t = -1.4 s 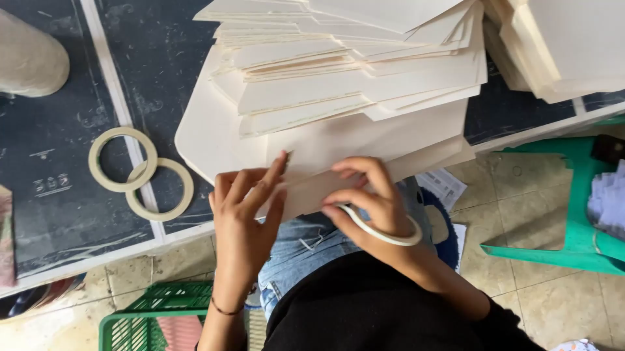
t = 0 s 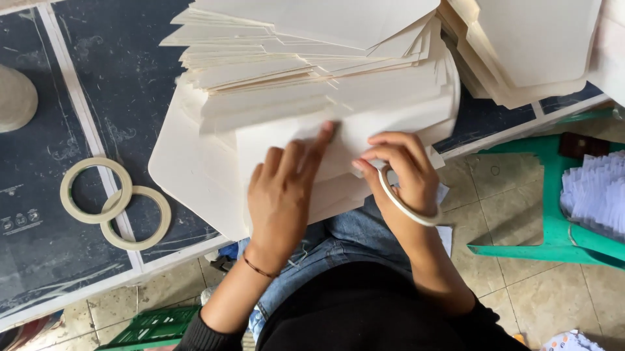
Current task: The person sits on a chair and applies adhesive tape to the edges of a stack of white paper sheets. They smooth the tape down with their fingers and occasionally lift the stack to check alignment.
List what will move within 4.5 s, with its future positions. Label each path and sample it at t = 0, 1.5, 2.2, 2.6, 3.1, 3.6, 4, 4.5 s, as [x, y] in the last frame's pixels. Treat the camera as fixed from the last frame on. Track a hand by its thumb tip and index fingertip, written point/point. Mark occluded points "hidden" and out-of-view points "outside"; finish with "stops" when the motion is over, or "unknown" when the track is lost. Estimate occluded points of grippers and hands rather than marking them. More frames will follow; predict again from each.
thin white tape roll: [408, 197] [313, 229] [392, 191] [392, 202] [386, 239] [321, 249] [395, 216] [415, 219]
small metal blade: [335, 127] [235, 181] [259, 193] [319, 185] [304, 189] [239, 206] [249, 209] [337, 166]
left hand: [288, 160]/[326, 124] [238, 213]/[232, 175] [238, 213]/[255, 185] [291, 216]/[312, 178] [281, 218]/[298, 188] [252, 237]/[232, 202] [254, 234]/[243, 206] [304, 191]/[330, 161]
right hand: [357, 160]/[366, 157] [257, 211]/[262, 209] [340, 173]/[352, 175] [340, 175]/[353, 176] [334, 213]/[335, 205] [263, 233]/[268, 231] [337, 202]/[349, 197] [358, 182]/[369, 182]

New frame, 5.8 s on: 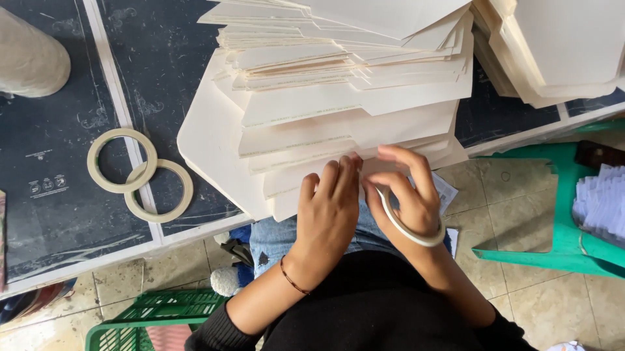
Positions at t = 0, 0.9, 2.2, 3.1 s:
thin white tape roll: [412, 217] [538, 133] outside outside
small metal blade: [355, 161] [375, 39] hidden outside
stack of white die-cut paper sheets: [344, 59] [367, 21] outside [391, 159]
left hand: [340, 183]/[358, 159] [321, 77]/[373, 28] [187, 25]/outside [227, 190]/outside
right hand: [365, 177]/[371, 179] [500, 91]/[527, 74] [549, 77]/outside [528, 206]/outside

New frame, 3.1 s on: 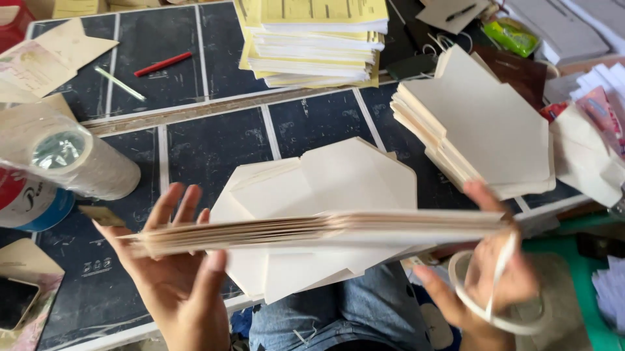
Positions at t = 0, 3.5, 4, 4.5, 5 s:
thin white tape roll: [500, 292] [493, 229] [458, 243] [474, 246] [501, 270]
small metal blade: [102, 215] hidden hidden hidden [144, 210]
stack of white die-cut paper sheets: [322, 234] [373, 214] [309, 183] [307, 200] [319, 230]
right hand: [422, 267]/[480, 202] [454, 212]/[510, 166] [445, 228]/[479, 184] [440, 222]/[489, 188] [436, 247]/[516, 194]

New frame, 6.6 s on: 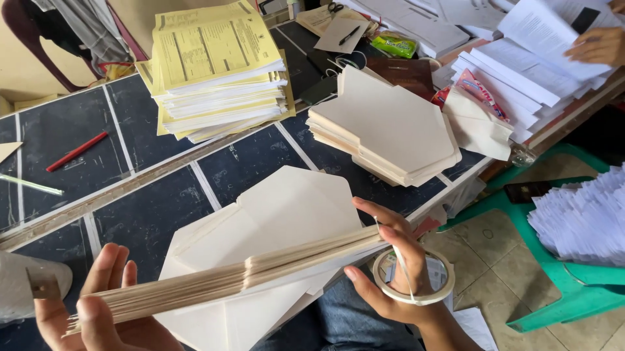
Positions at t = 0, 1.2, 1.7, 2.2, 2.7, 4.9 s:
thin white tape roll: [413, 275] [420, 272] [408, 277] [409, 275] [431, 270] [474, 173]
small metal blade: [43, 285] hidden [245, 217] [216, 188] [279, 181] hidden
stack of white die-cut paper sheets: [239, 278] [284, 245] [264, 263] [263, 257] [219, 290] [367, 137]
left hand: [94, 290]/[46, 276] [139, 280]/[13, 286] [292, 292]/[218, 223] [269, 290]/[204, 202] [306, 267]/[270, 184] unknown
right hand: [348, 268]/[377, 233] [367, 251]/[399, 205] [355, 257]/[383, 218] [355, 255]/[388, 216] [378, 245]/[436, 214] [421, 144]/[464, 128]

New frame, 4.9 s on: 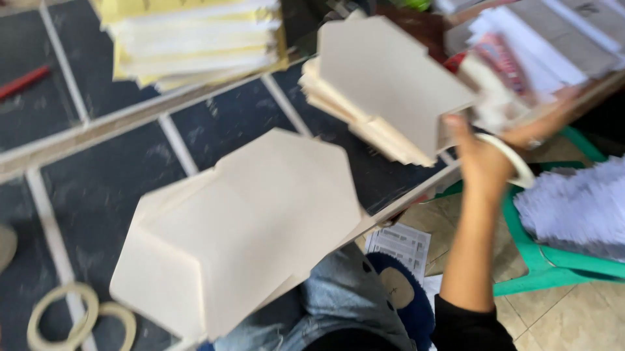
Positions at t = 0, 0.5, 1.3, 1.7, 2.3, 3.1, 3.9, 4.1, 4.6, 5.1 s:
thin white tape roll: [505, 159] [389, 285] [270, 317] [281, 320] [335, 270] [325, 266] [325, 265] [328, 282] [331, 284] [277, 322]
small metal blade: hidden [173, 295] [181, 290] [179, 287] [179, 291] [277, 244] [286, 241] [288, 235] [298, 233] [199, 285]
white die-cut paper sheet: [254, 229] [254, 229] [254, 229] [254, 229] [254, 229] [251, 193] [255, 197] stops
right hand: [452, 117]/[506, 103] [356, 268]/[365, 217] [221, 320]/[218, 322] [220, 329]/[222, 311] [289, 262]/[300, 264] [288, 241]/[287, 245] [286, 239]/[289, 239] [292, 253]/[293, 251] [294, 253]/[295, 251] [232, 314]/[232, 313]

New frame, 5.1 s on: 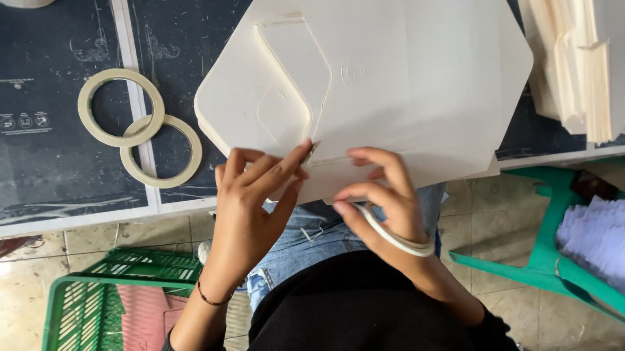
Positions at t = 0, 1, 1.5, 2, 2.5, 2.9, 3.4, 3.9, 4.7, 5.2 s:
thin white tape roll: [395, 232] [463, 203] [478, 204] [458, 200] [402, 226] [368, 226] [464, 203] [484, 200] [396, 226] [380, 227]
small metal blade: [311, 152] [297, 164] [399, 146] [398, 146] [306, 149] [292, 168] [287, 161] [400, 146] [308, 149] [299, 165]
white die-cut paper sheet: [400, 73] [400, 73] [424, 55] [411, 40] [411, 40] [411, 40] [411, 40] [424, 21] [414, 52] [414, 52]
white die-cut paper sheet: [391, 175] [391, 175] [413, 135] [391, 143] [391, 143] [391, 143] [391, 143] [402, 114] [391, 113] [391, 113]
left hand: [296, 178]/[308, 141] [298, 196]/[298, 156] [384, 162]/[399, 135] [371, 168]/[393, 138] [294, 177]/[305, 137] [294, 199]/[292, 158] [293, 200]/[284, 151] [382, 161]/[402, 132] [294, 177]/[307, 140] [296, 197]/[297, 158]
right hand: [336, 201]/[338, 200] [403, 172]/[413, 176] [423, 157]/[438, 156] [412, 151]/[418, 156] [334, 206]/[343, 198] [304, 200]/[314, 200] [402, 175]/[414, 176] [420, 157]/[437, 157] [330, 199]/[333, 199] [313, 201]/[319, 188]

